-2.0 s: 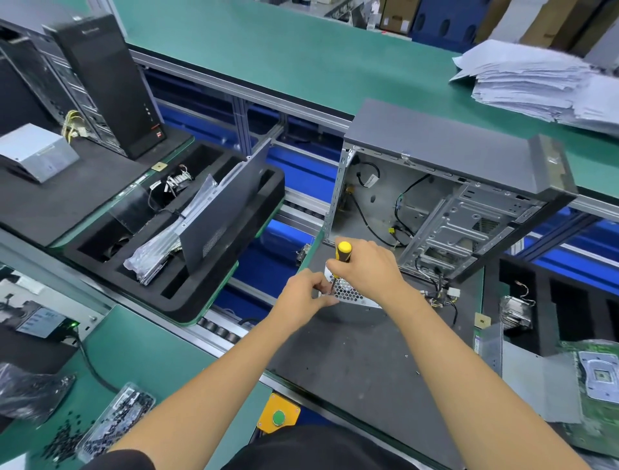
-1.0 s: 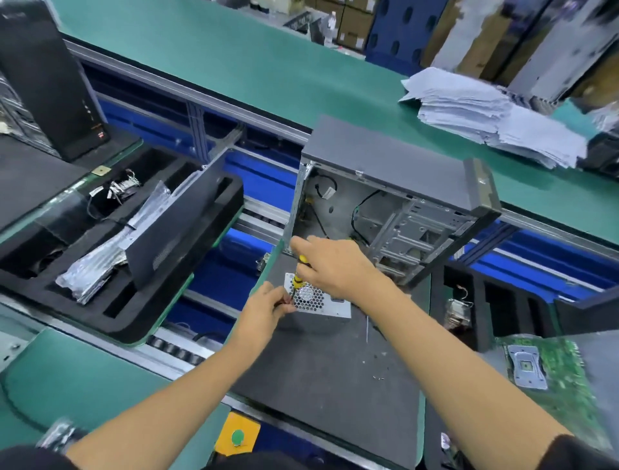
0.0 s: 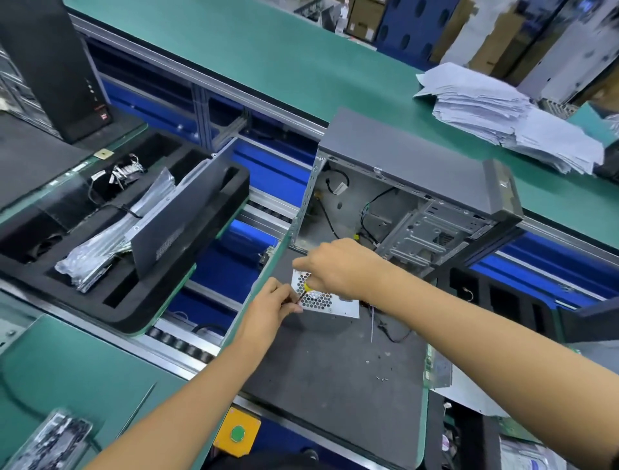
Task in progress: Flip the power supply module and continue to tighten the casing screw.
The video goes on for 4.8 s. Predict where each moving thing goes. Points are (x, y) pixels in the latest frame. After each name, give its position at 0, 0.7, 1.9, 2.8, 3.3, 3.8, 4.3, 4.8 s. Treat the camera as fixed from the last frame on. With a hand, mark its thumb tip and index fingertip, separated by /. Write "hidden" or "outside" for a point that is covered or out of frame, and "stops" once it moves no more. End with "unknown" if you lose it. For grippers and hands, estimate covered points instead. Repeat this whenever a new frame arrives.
left hand: (298, 305)/(297, 302) (309, 305)/(300, 305) (305, 291)/(307, 295) (304, 295)/(305, 299) (306, 297)/(308, 295) (294, 294)/(300, 302) (301, 298)/(306, 293) (298, 301)/(306, 299)
right hand: (314, 272)/(317, 270) (307, 274)/(312, 269) (309, 263)/(305, 250) (323, 274)/(309, 261) (306, 264)/(329, 260) (309, 269)/(308, 259) (316, 263)/(305, 261) (308, 268)/(314, 252)

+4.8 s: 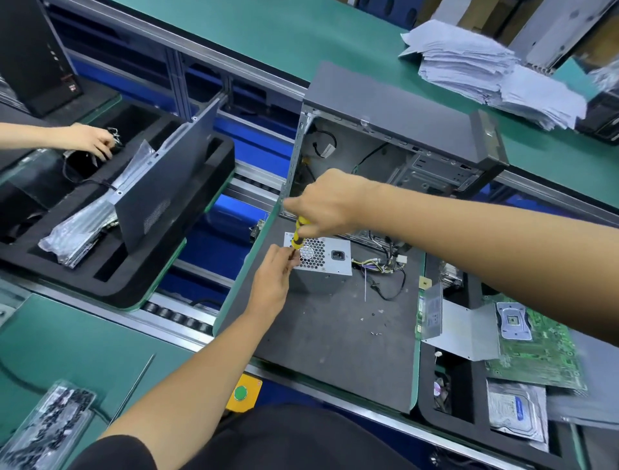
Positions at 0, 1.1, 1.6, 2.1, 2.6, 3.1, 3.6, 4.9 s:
left hand: (290, 262)/(299, 259) (307, 265)/(295, 248) (300, 258)/(290, 262) (298, 264)/(287, 266) (297, 264)/(289, 265) (298, 264)/(292, 260) stops
right hand: (299, 224)/(304, 207) (296, 236)/(306, 223) (305, 229)/(285, 233) (291, 232)/(290, 214) (296, 230)/(301, 224) (302, 225)/(303, 222) (305, 227)/(282, 236) (301, 227)/(302, 221)

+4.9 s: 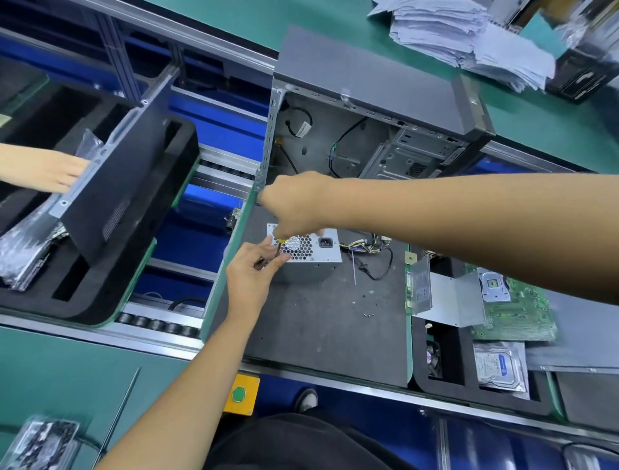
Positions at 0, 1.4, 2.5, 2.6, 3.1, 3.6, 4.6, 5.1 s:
power supply module: (305, 252) (305, 251) (309, 251) (309, 252) (307, 250) (308, 264) (314, 281) (300, 280)
yellow-handled screwdriver: (280, 240) (282, 229) (282, 242) (287, 241) (337, 221) (344, 236) (364, 256) (346, 229)
left hand: (286, 255)/(280, 254) (290, 264)/(279, 251) (291, 263)/(281, 248) (292, 264)/(282, 250) (278, 263)/(268, 236) (264, 238)/(278, 252) (324, 254)/(313, 235) (339, 248)/(329, 237)
right hand: (287, 222)/(287, 214) (284, 224)/(293, 214) (283, 227)/(276, 224) (284, 220)/(287, 217) (346, 222)/(364, 219) (339, 254)/(342, 263) (351, 276)/(351, 276) (347, 248)/(348, 249)

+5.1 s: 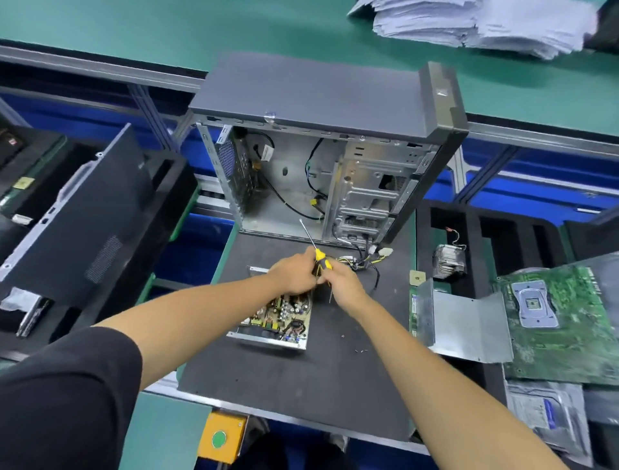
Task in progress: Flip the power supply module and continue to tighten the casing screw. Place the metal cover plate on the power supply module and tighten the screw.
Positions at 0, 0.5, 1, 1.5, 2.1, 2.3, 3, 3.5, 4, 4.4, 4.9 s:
power supply module: (276, 315) (276, 310) (280, 311) (291, 326) (263, 346) stops
yellow-handled screwdriver: (320, 256) (363, 261) (381, 287) (388, 292) stops
grey metal cover plate: (464, 325) (464, 325) (464, 325) (478, 331) (449, 258) (386, 247) (283, 279) (279, 294) (280, 301) (281, 304) (275, 295)
left hand: (322, 275)/(311, 264) (311, 262)/(309, 254) (311, 252)/(304, 255) (325, 269)/(319, 262) (348, 257)/(341, 252) (331, 233)/(347, 245) (249, 273)/(257, 270) (247, 289)/(249, 283) (252, 300)/(249, 281) (252, 300)/(252, 284) (245, 293)/(249, 285)
right hand: (322, 278)/(324, 279) (369, 274)/(371, 281) (387, 304)/(394, 302) (421, 303)/(444, 302) (479, 248)/(468, 243) (429, 253)/(424, 246) (296, 284)/(317, 290) (294, 304)/(317, 301) (292, 312)/(315, 304) (292, 313)/(314, 306) (301, 303)/(314, 302)

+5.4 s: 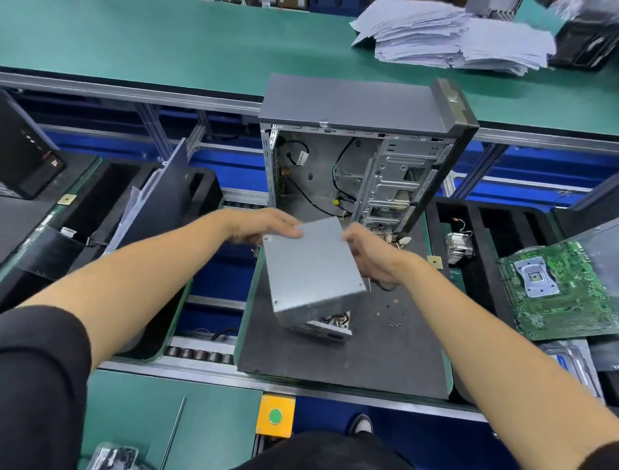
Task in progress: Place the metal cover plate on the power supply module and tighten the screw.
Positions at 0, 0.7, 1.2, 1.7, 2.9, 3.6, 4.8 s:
grey metal cover plate: (311, 266) (333, 229) (304, 238) (323, 279) (323, 290) (322, 295) (324, 299)
left hand: (303, 236)/(308, 240) (313, 230)/(307, 241) (276, 237)/(288, 262) (299, 257)/(298, 270) (298, 271)/(293, 276) (298, 274)/(297, 288) (305, 278)/(294, 295)
right hand: (340, 237)/(328, 253) (349, 244)/(351, 237) (376, 243)/(359, 257) (341, 284)/(355, 285) (347, 290)/(350, 295) (350, 284)/(355, 296) (352, 288)/(357, 300)

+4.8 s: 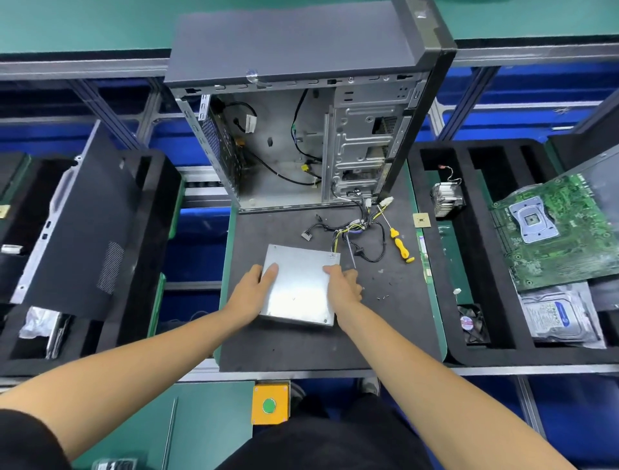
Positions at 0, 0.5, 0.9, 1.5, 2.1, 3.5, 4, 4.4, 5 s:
power supply module: (297, 321) (294, 321) (290, 317) (286, 297) (272, 308) (276, 279) (276, 281) (279, 282) (283, 287)
grey metal cover plate: (300, 284) (299, 285) (299, 286) (300, 285) (299, 285) (312, 270) stops
left hand: (275, 265)/(267, 285) (275, 266)/(266, 289) (274, 265)/(263, 288) (272, 268)/(265, 287) (270, 265)/(260, 285) (312, 249)/(274, 232) (299, 249)/(270, 234) stops
right hand: (330, 268)/(338, 278) (318, 282)/(327, 279) (318, 280)/(326, 280) (317, 279)/(328, 281) (317, 279)/(325, 281) (306, 257)/(302, 234) (305, 260)/(299, 234) stops

